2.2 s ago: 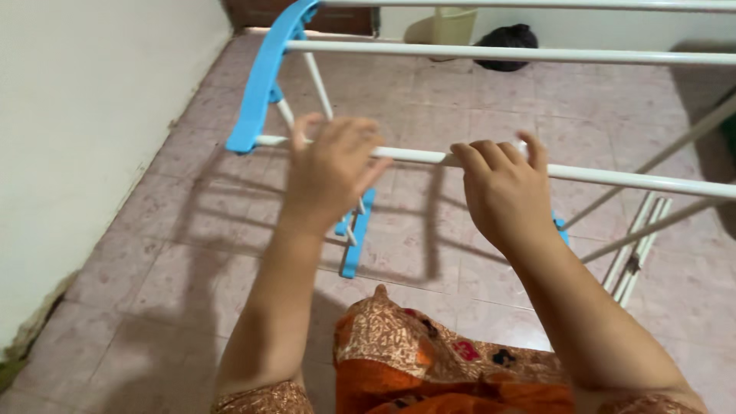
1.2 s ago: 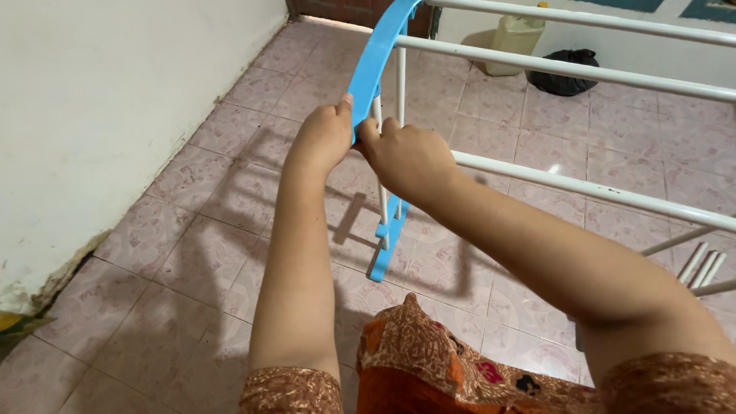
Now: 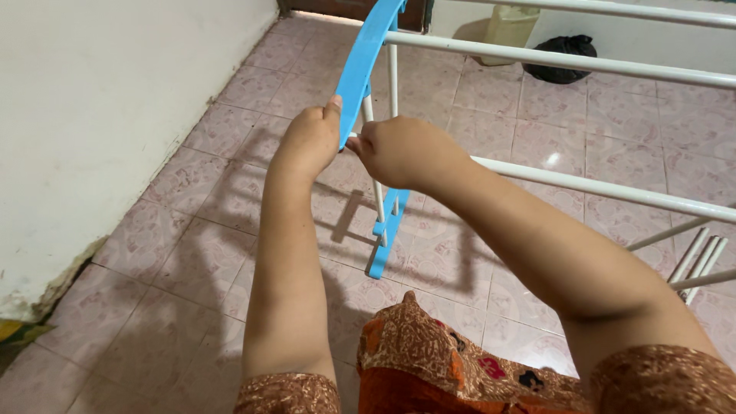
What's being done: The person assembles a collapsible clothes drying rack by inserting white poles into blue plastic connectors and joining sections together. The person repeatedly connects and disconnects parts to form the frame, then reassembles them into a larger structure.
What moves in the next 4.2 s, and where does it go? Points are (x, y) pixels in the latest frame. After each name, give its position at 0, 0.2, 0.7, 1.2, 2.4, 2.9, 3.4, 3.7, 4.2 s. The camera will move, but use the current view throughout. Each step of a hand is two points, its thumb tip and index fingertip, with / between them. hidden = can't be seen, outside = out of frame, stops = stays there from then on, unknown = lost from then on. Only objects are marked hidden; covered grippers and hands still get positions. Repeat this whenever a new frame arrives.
white pole: (563, 181) (577, 178) (533, 245) (532, 191) (689, 333) outside outside (720, 279) (662, 301)
blue and white rack side frame: (381, 112) (376, 116) (370, 118) (363, 187) stops
left hand: (336, 95)/(341, 138) (324, 98)/(329, 142) (311, 98)/(318, 137) (472, 188)/(475, 173) (677, 360)/(671, 345) (731, 403)/outside (666, 331)/(681, 314) (651, 324)/(665, 311) (652, 324)/(666, 313)
right hand: (349, 142)/(373, 153) (357, 143)/(393, 163) (330, 218)/(339, 206) (554, 145)/(557, 141) (603, 345)/(601, 337) (611, 376)/(614, 364) (701, 340)/(703, 343) (661, 330)/(667, 329) (624, 333)/(644, 330)

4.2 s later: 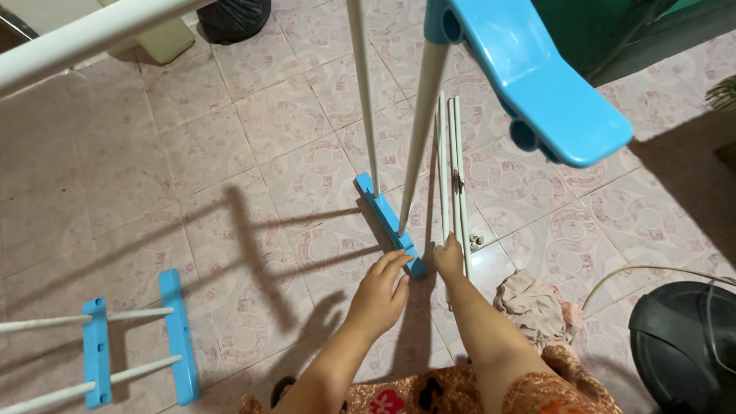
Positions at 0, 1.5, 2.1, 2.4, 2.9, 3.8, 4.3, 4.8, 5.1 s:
white pole: (445, 195) (452, 212) (477, 209) (464, 196) (453, 197) (450, 289) stops
white pole: (92, 34) (92, 34) (92, 34) (92, 34) (92, 34) (92, 34) (92, 34) (92, 34) (48, 174)
blue and white rack side frame: (393, 109) (393, 109) (393, 109) (393, 109) (393, 109) (393, 109) (393, 109) (375, 165) (366, 197)
bunch of white poles: (457, 195) (463, 201) (491, 194) (488, 199) stops
left hand: (406, 278)/(410, 257) (397, 276)/(402, 255) (396, 275)/(400, 253) (395, 276)/(399, 254) (391, 276)/(395, 254) (360, 268)/(361, 241) (318, 278)/(313, 253) (303, 271)/(298, 239) (320, 105)/(315, 81)
right hand: (440, 243)/(451, 227) (449, 280)/(454, 280) (470, 265)/(477, 267) (456, 259)/(462, 257) (459, 255)/(461, 252) (431, 204)/(438, 196) (368, 71)/(370, 39) (394, 113)/(403, 36) (374, 139)/(381, 31)

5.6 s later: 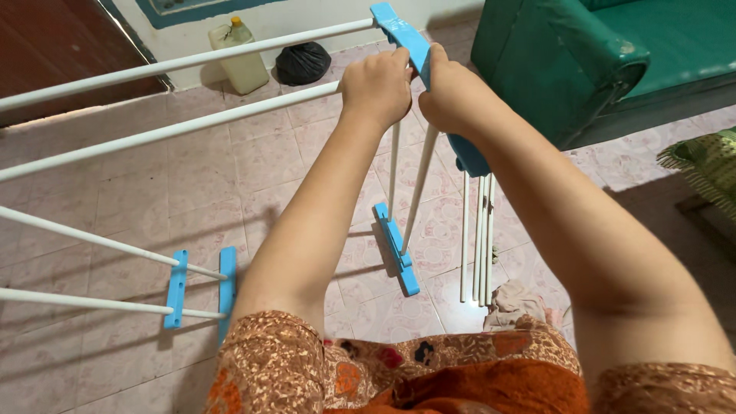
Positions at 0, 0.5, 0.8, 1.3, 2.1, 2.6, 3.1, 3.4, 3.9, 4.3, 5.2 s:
white pole: (207, 121) (203, 118) (203, 118) (208, 111) (294, 140) (345, 139) (373, 162) (397, 202) (486, 228) (483, 196) (449, 198)
blue and white rack side frame: (414, 144) (413, 142) (414, 140) (415, 140) (416, 137) (410, 134) (413, 134) (413, 134) (413, 134) (413, 134) (389, 145)
left hand: (410, 69)/(402, 70) (416, 70)/(409, 65) (412, 71)/(410, 61) (407, 57)/(397, 56) (403, 55)/(403, 40) (379, 35)/outside (391, 79)/(384, 54) (422, 146)/(411, 125) (451, 166)/(447, 155) (425, 162)/(426, 164) (406, 196)/(400, 188)
right hand: (433, 97)/(441, 45) (436, 95)/(441, 48) (437, 97)/(441, 47) (432, 96)/(439, 43) (426, 95)/(447, 41) (417, 111)/(436, 47) (387, 137)/(393, 63) (392, 196)/(398, 184) (485, 222)/(482, 225) (489, 192)/(480, 193) (442, 254)/(444, 239)

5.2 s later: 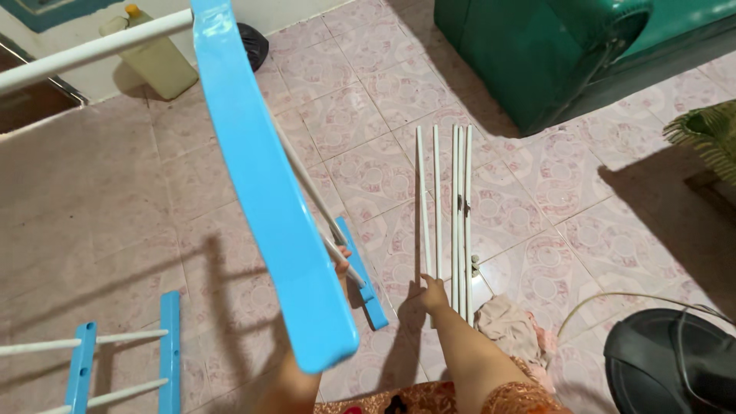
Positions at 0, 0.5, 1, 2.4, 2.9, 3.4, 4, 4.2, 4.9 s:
white pole: (423, 219) (436, 200) (418, 224) stops
white pole: (92, 51) (92, 51) (92, 51) (92, 51) (92, 51) (152, 93) (136, 98) (130, 98) (137, 104)
blue and white rack side frame: (69, 374) (69, 374) (69, 374) outside outside (43, 377) outside outside outside
blue and white rack side frame: (305, 207) (293, 196) (299, 196) outside stops
left hand: (344, 264)/(338, 250) (350, 268)/(345, 255) (351, 262)/(347, 250) outside outside outside outside outside outside
right hand: (420, 289)/(421, 269) (429, 265)/(435, 268) (409, 256)/(421, 242) (259, 154)/(270, 129) (256, 141)/(273, 108) (76, 196)/(69, 146) outside outside outside

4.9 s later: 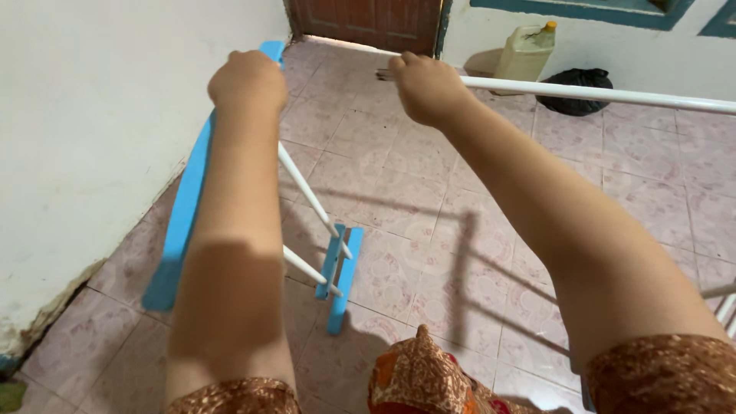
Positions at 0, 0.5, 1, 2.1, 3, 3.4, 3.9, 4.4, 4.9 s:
white pole: (581, 93) (597, 101) (562, 105) (589, 107) (578, 94) (521, 124) (452, 156) (436, 171) (399, 192)
blue and white rack side frame: (282, 219) (320, 200) (303, 196) (314, 204) (312, 223) (426, 215) (432, 215) (428, 220) (512, 229)
blue and white rack side frame: (715, 293) (715, 293) (715, 293) (715, 293) (715, 293) (715, 293) outside outside (673, 266)
left hand: (273, 73)/(262, 56) (367, 91)/(363, 74) (338, 91)/(336, 85) (362, 100)/(359, 90) (343, 157)/(325, 136) (515, 186)/(528, 153) (515, 170)/(499, 158) (516, 172)/(510, 158) (625, 203)/(656, 165)
right hand: (397, 81)/(400, 70) (376, 90)/(381, 72) (706, 107)/(721, 90) (659, 148)/(687, 109) (675, 115)/(675, 114) (593, 137)/(596, 131) (607, 167)/(600, 150) (735, 169)/(735, 137) (636, 151)/(643, 120)

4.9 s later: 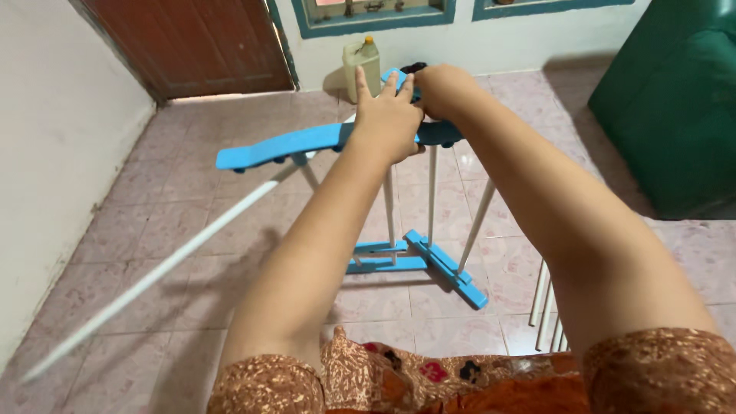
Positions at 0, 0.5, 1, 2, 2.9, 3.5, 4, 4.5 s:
white pole: (247, 204) (242, 183) (240, 186) (249, 196) (130, 216) (135, 208) (152, 204) (159, 178)
blue and white rack side frame: (357, 201) (363, 187) (364, 186) (367, 191) (443, 183) (452, 187) (462, 193) (467, 164)
blue and white rack side frame: (460, 184) (474, 176) (479, 180) (469, 148) (323, 114) (317, 114) (320, 105) (323, 95)
left hand: (414, 150)/(421, 114) (426, 117)/(434, 101) (277, 166)/(249, 171) (294, 173)/(278, 183) (160, 190)/(142, 210) (147, 205)/(127, 222) (164, 206)/(147, 222) (165, 180)/(152, 180)
right hand: (419, 109)/(415, 84) (444, 139)/(434, 106) (425, 131)/(437, 105) (392, 208)/(393, 199) (462, 199)/(463, 196) (471, 208)/(477, 197) (397, 236)/(402, 224) (435, 250)/(427, 239)

